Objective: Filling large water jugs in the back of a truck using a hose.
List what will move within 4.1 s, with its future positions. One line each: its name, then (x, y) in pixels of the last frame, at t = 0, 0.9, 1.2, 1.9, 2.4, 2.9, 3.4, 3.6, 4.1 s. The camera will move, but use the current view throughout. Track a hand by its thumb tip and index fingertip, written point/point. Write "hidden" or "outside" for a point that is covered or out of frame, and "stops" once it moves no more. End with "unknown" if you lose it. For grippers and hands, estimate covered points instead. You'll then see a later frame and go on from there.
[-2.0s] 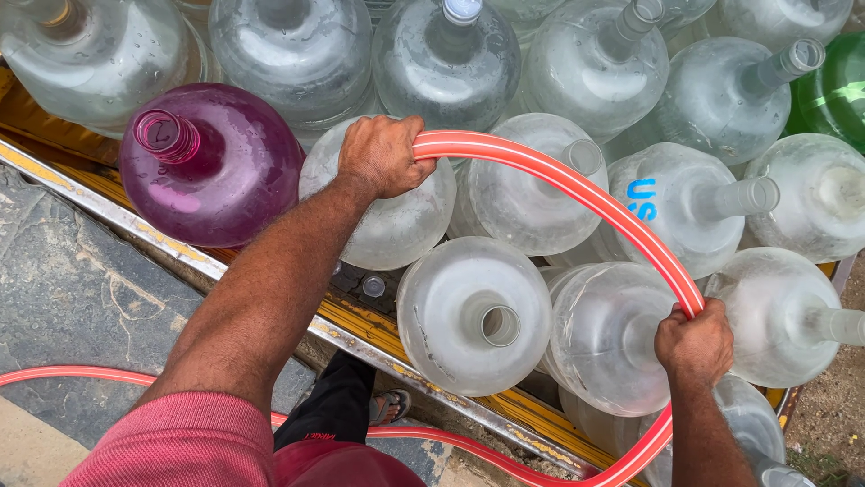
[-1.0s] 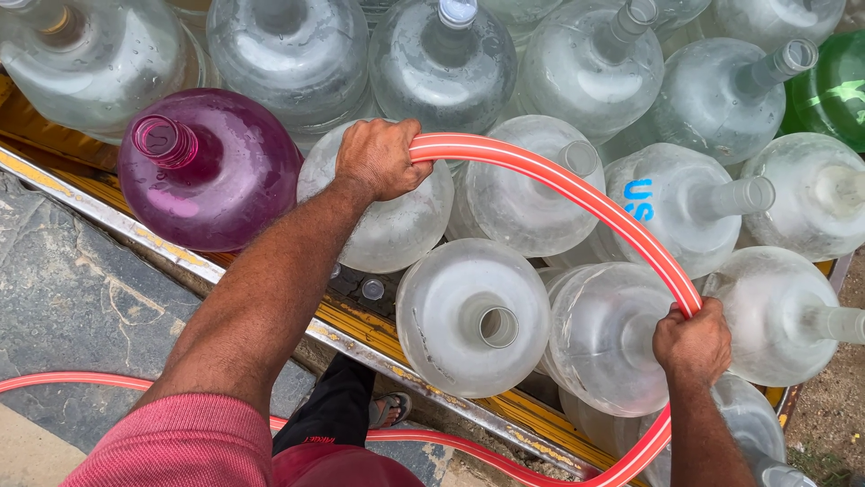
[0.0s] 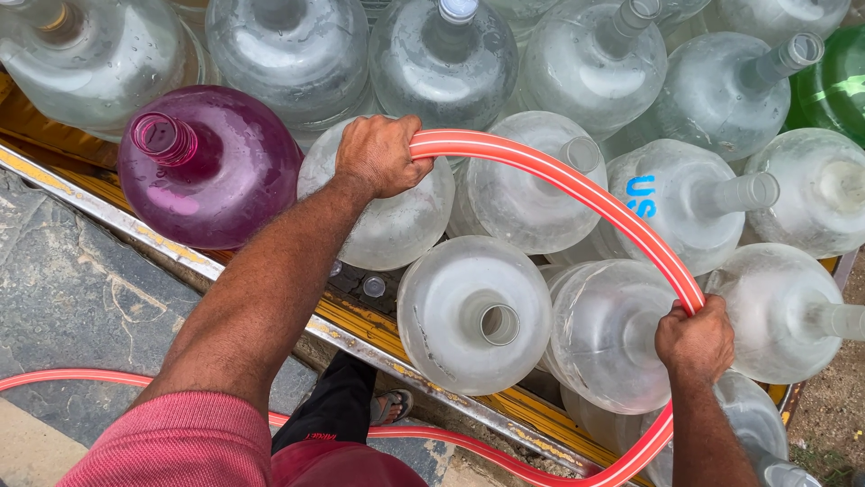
red hose with white stripes: (596, 198) (595, 198) (595, 198) (595, 198) (595, 198) (596, 198) (597, 200) (596, 200) (576, 198)

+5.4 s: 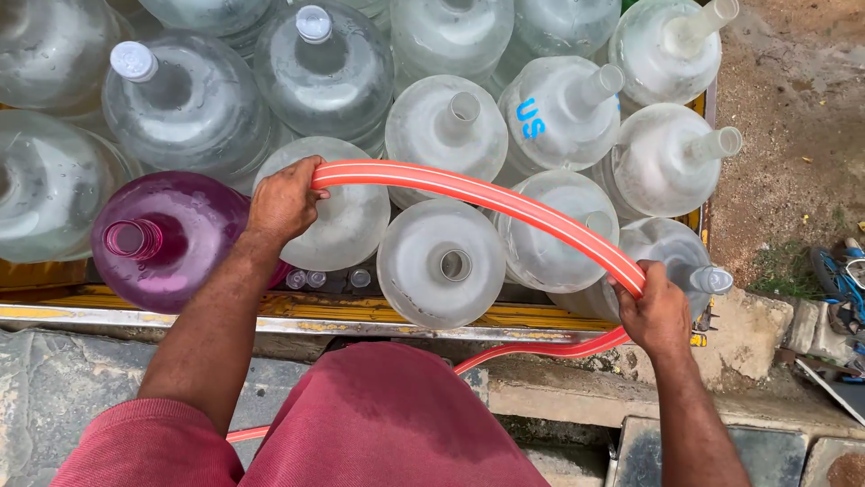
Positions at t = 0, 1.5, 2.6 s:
red hose with white stripes: (497, 198) (463, 345) (479, 311)
left hand: (327, 193)/(320, 163) (319, 246)/(319, 209) (314, 177)/(319, 196)
right hand: (615, 279)/(641, 268) (523, 471)/(541, 457) (571, 453)/(585, 439)

